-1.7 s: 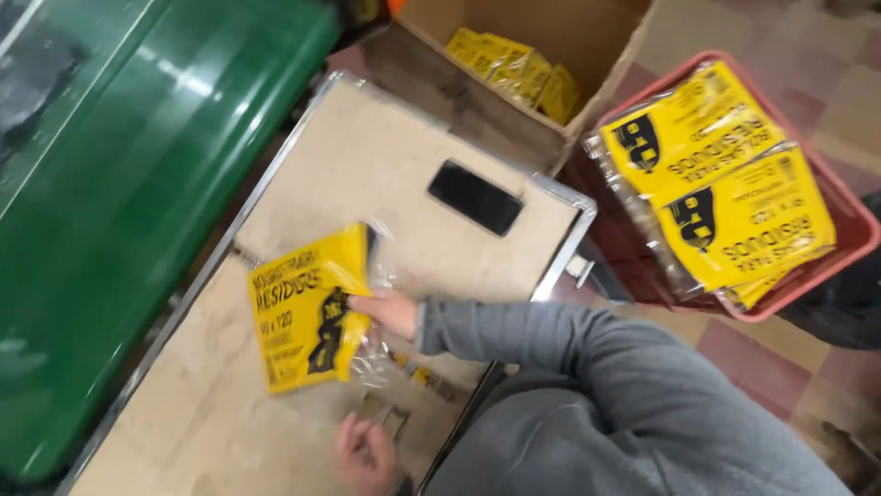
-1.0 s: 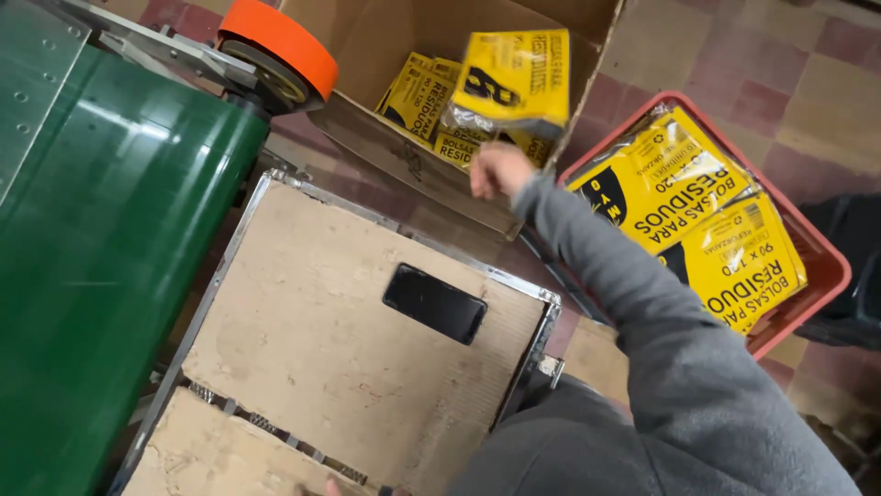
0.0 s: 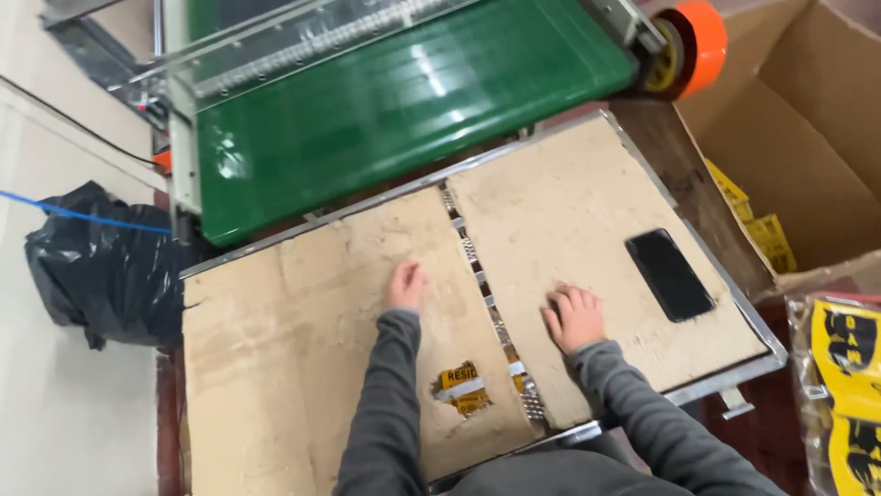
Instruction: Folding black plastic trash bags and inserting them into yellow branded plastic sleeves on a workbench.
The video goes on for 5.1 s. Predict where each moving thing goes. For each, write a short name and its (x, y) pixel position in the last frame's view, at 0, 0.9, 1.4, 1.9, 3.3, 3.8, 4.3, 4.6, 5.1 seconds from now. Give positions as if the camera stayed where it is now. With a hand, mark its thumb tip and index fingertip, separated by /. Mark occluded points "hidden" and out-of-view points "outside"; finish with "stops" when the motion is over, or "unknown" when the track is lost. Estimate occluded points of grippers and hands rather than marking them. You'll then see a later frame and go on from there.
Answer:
black plastic trash bag: outside outside (482, 110) (451, 288) (416, 270) (420, 235) (435, 205) (452, 258) (435, 269)
left hand: (422, 266)/(420, 260) (410, 199)/(401, 180) unknown
right hand: (544, 310)/(551, 293) (541, 322)/(553, 306) (572, 281)/(591, 248) (675, 381)/(656, 370) (556, 216)/(565, 214) (506, 187)/(519, 178) (592, 238)/(577, 227) (563, 206)/(556, 198) (622, 305)/(619, 301)

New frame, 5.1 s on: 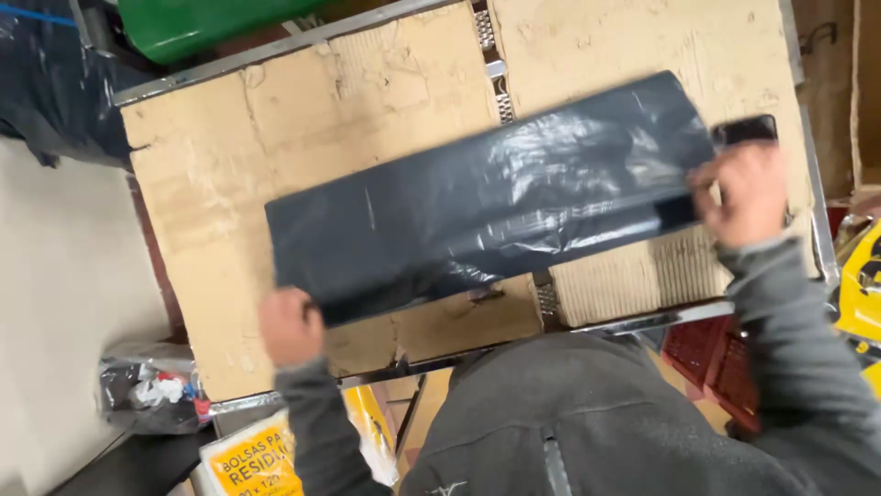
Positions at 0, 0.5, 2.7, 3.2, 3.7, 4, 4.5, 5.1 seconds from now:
black plastic trash bag: (489, 200) (490, 191) hidden hidden hidden (453, 307) (570, 251) (491, 278)
yellow printed plastic sleeve: hidden hidden outside (260, 470) (259, 456) (206, 388) (288, 250) (270, 260)
left hand: (311, 304)/(306, 293) (472, 199)/(451, 160) (347, 425)/(344, 421) (333, 433)/(328, 435) (234, 464)/(233, 463) (269, 318)/(264, 310) (403, 250)/(402, 248) (354, 274)/(353, 271)
right hand: (699, 184)/(699, 181) (480, 193)/(484, 146) unknown

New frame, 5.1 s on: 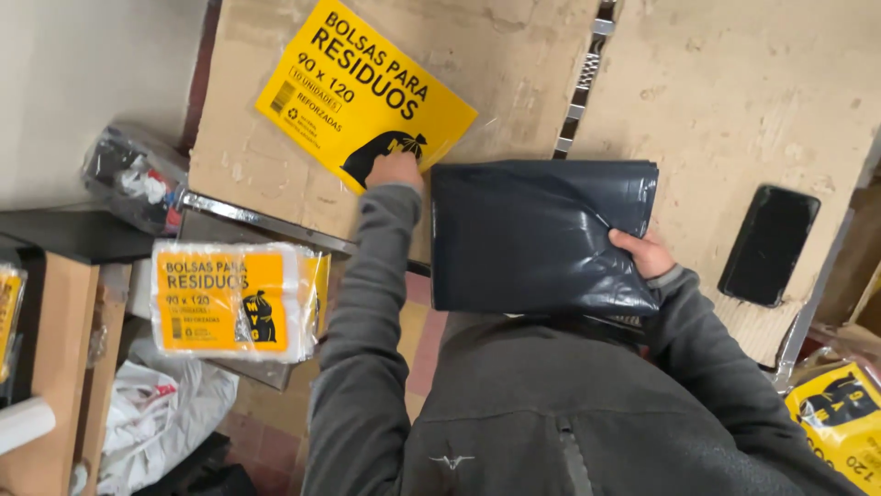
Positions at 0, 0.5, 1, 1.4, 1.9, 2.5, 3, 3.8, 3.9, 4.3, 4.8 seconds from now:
black plastic trash bag: (542, 237) (561, 249) (533, 237) (483, 195) (435, 242) (495, 294) hidden hidden hidden hidden hidden
yellow printed plastic sleeve: (366, 99) (350, 111) (346, 94) (321, 83) (341, 65) (435, 176) (531, 226) outside stops
black plastic trash bag: hidden hidden hidden hidden hidden hidden outside outside outside outside (656, 309)
left hand: (415, 169)/(414, 167) (405, 186)/(401, 178) (395, 191)/(389, 172) (368, 203)/(357, 195) (332, 206)/(326, 195) (409, 328)/(419, 303) (532, 203)/(539, 236) outside outside (510, 104)/(532, 83) (361, 227)/(375, 210)
right hand: (613, 234)/(604, 217) (638, 235)/(625, 216) (604, 228)/(595, 215) (538, 250)/(537, 239) (456, 121)/(457, 118) (556, 293)/(563, 288) (848, 408)/(873, 385) outside outside (745, 244)/(799, 214) (772, 407)/(777, 401)

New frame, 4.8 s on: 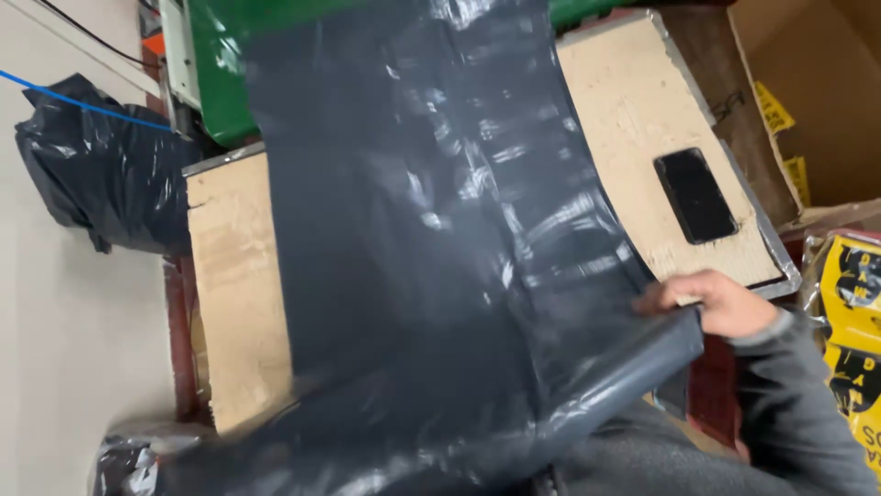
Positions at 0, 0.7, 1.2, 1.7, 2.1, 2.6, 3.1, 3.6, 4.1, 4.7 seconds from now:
black plastic trash bag: (434, 262) (448, 182) (453, 197) (455, 195) (456, 182) (477, 215) (490, 181) (522, 214) (524, 237) (560, 253)
left hand: (282, 340)/(293, 326) (326, 327)/(310, 340) (354, 295)/(328, 290) (445, 184)/(434, 163) (333, 152)/(371, 163) (293, 228)/(287, 229) (294, 240)/(288, 235) (398, 323)/(393, 304) (423, 354)/(381, 308) (480, 289)/(478, 296)
right hand: (664, 312)/(665, 306) (642, 226)/(644, 230) (647, 256)/(659, 245) (541, 75)/(553, 81) (556, 86)/(556, 77) (648, 162)/(626, 157) (640, 132)/(638, 123) (590, 256)/(583, 233) (587, 235)/(608, 201) (531, 365)/(515, 350)

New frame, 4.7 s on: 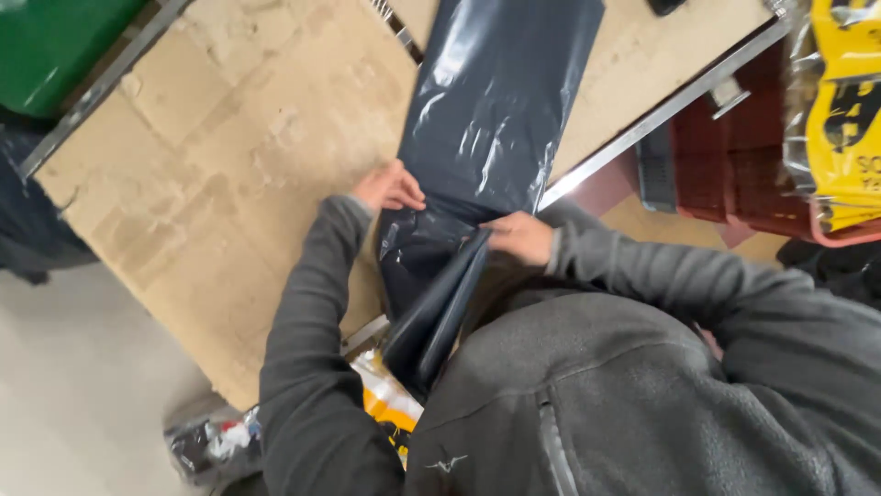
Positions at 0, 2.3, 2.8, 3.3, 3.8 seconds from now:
black plastic trash bag: (475, 165) (430, 221) (496, 214) (431, 224) (350, 272)
yellow printed plastic sleeve: (385, 409) (323, 460) (249, 337) (217, 314) (172, 250)
left hand: (415, 192)/(417, 198) outside/(284, 493) (321, 270)/(316, 268) (314, 311)/(288, 307) (280, 329)/(266, 332)
right hand: (490, 260)/(471, 248) (448, 168)/(424, 152) (551, 162)/(540, 148) (459, 157)/(448, 153) (420, 269)/(420, 258)

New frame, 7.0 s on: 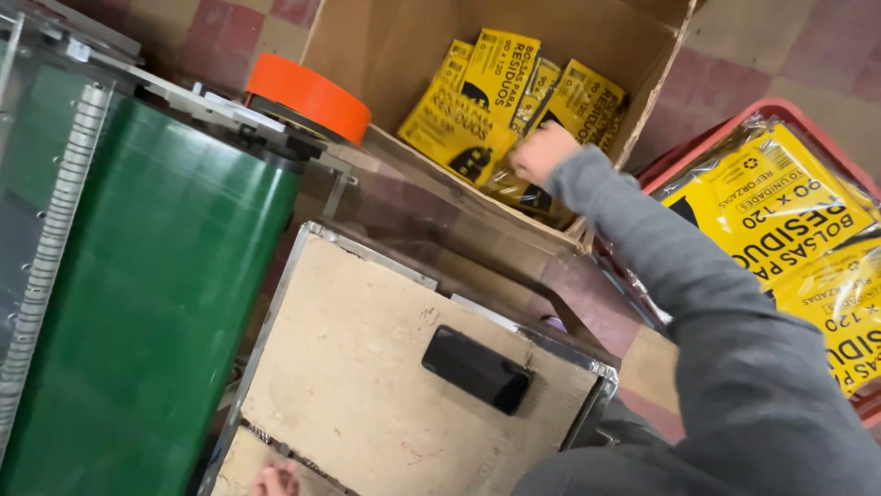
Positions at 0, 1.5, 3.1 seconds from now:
black plastic trash bag: (19, 255) outside (394, 464)
right hand: (522, 171)/(529, 169) outside (329, 379)/(330, 347)

